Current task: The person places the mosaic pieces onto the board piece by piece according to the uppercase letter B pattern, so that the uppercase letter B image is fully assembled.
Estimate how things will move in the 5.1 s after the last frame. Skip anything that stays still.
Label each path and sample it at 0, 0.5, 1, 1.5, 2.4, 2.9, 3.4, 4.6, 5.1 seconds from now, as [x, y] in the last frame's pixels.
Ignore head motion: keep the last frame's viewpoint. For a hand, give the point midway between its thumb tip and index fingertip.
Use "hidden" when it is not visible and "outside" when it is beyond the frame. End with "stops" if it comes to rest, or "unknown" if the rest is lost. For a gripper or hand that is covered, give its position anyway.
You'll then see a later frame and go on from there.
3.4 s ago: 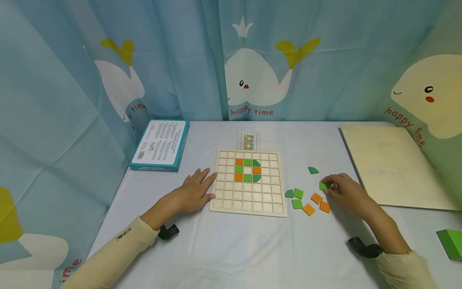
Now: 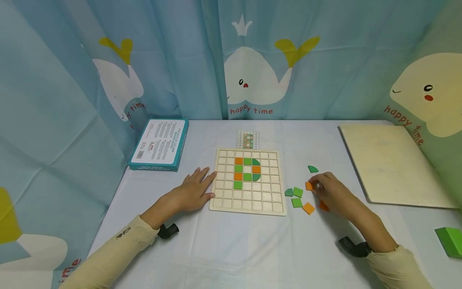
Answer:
orange square tile: [309, 186] [299, 182] [269, 179] [247, 185] stops
teal quarter-circle tile: [313, 169] [313, 169] [313, 169] [313, 169] [312, 168] [309, 171] [305, 172] [256, 185] [256, 187]
right hand: [320, 188] [311, 184] [281, 181] [259, 189] [318, 169] [316, 173] [312, 173] [265, 189] [276, 187]

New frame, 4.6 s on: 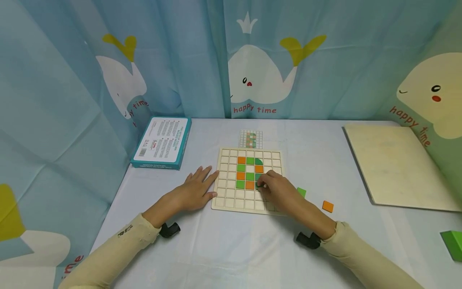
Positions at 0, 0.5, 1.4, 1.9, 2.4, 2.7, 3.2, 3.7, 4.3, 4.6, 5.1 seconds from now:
orange square tile: [328, 206] [327, 205] [325, 202] [321, 197] [271, 190] [249, 194] [239, 193] stops
light green square tile: [302, 192] [302, 192] [302, 192] [302, 192] [302, 192] [302, 192] [302, 192] [302, 189] [302, 185] [302, 185] [294, 183]
right hand: [268, 189] [279, 187] [333, 204] [331, 200] [282, 192] [259, 196] [248, 197] [276, 192] [311, 187] [311, 187] [303, 184]

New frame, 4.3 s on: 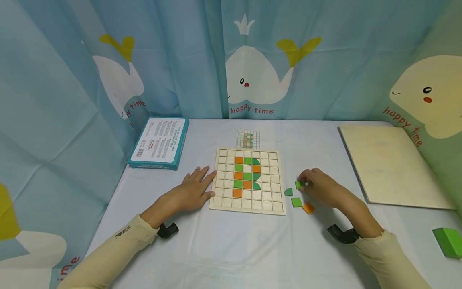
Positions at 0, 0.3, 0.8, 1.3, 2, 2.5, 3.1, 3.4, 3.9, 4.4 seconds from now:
light green square tile: [299, 185] [299, 184] [291, 182] [265, 192] [257, 196] stops
light green square tile: [296, 202] [296, 202] [296, 202] [296, 202] [296, 202] [296, 202] [296, 201] [295, 201] [268, 197] [238, 202]
right hand: [308, 186] [307, 186] [300, 183] [275, 193] [266, 199] [296, 190] [305, 204] [304, 203] [277, 199] [250, 205]

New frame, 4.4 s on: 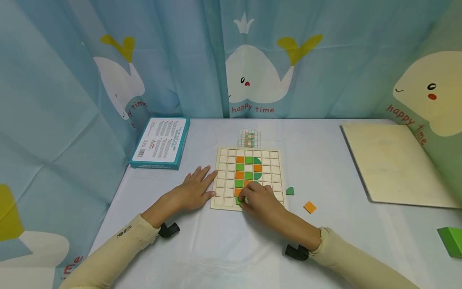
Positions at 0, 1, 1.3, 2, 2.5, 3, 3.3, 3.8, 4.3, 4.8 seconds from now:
orange square tile: hidden [310, 206] [310, 205] [305, 196] [264, 194] [248, 203] stops
right hand: [251, 205] [312, 204] [317, 208] [315, 199] [275, 197] [259, 207] [262, 207] [297, 193] [300, 193] [304, 196]

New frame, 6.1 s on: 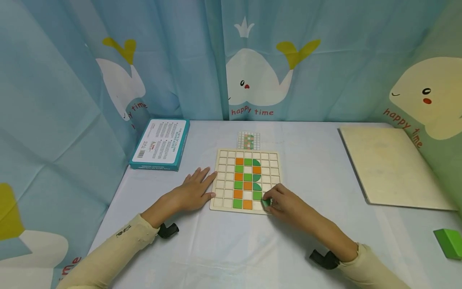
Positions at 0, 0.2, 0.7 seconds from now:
teal quarter-circle tile: [266, 202] [261, 205] [257, 204]
right hand: [276, 206] [270, 207] [267, 208]

